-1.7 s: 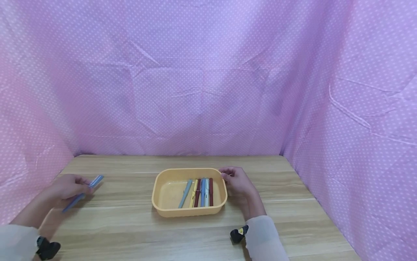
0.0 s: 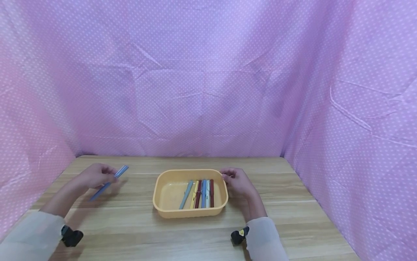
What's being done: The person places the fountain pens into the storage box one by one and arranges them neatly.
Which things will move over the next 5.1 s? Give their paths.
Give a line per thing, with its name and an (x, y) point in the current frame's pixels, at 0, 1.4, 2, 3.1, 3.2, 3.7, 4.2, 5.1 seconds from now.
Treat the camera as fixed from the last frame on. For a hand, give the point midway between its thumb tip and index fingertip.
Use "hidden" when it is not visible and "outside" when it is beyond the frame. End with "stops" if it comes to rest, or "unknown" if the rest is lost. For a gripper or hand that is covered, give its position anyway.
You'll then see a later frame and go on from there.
blue fountain pen: (109, 183) (133, 179) (142, 180) (161, 180) (163, 181) (169, 183) (178, 187) (181, 191)
left hand: (112, 178) (137, 177) (146, 176) (163, 177) (164, 178) (171, 180) (180, 185) (183, 193)

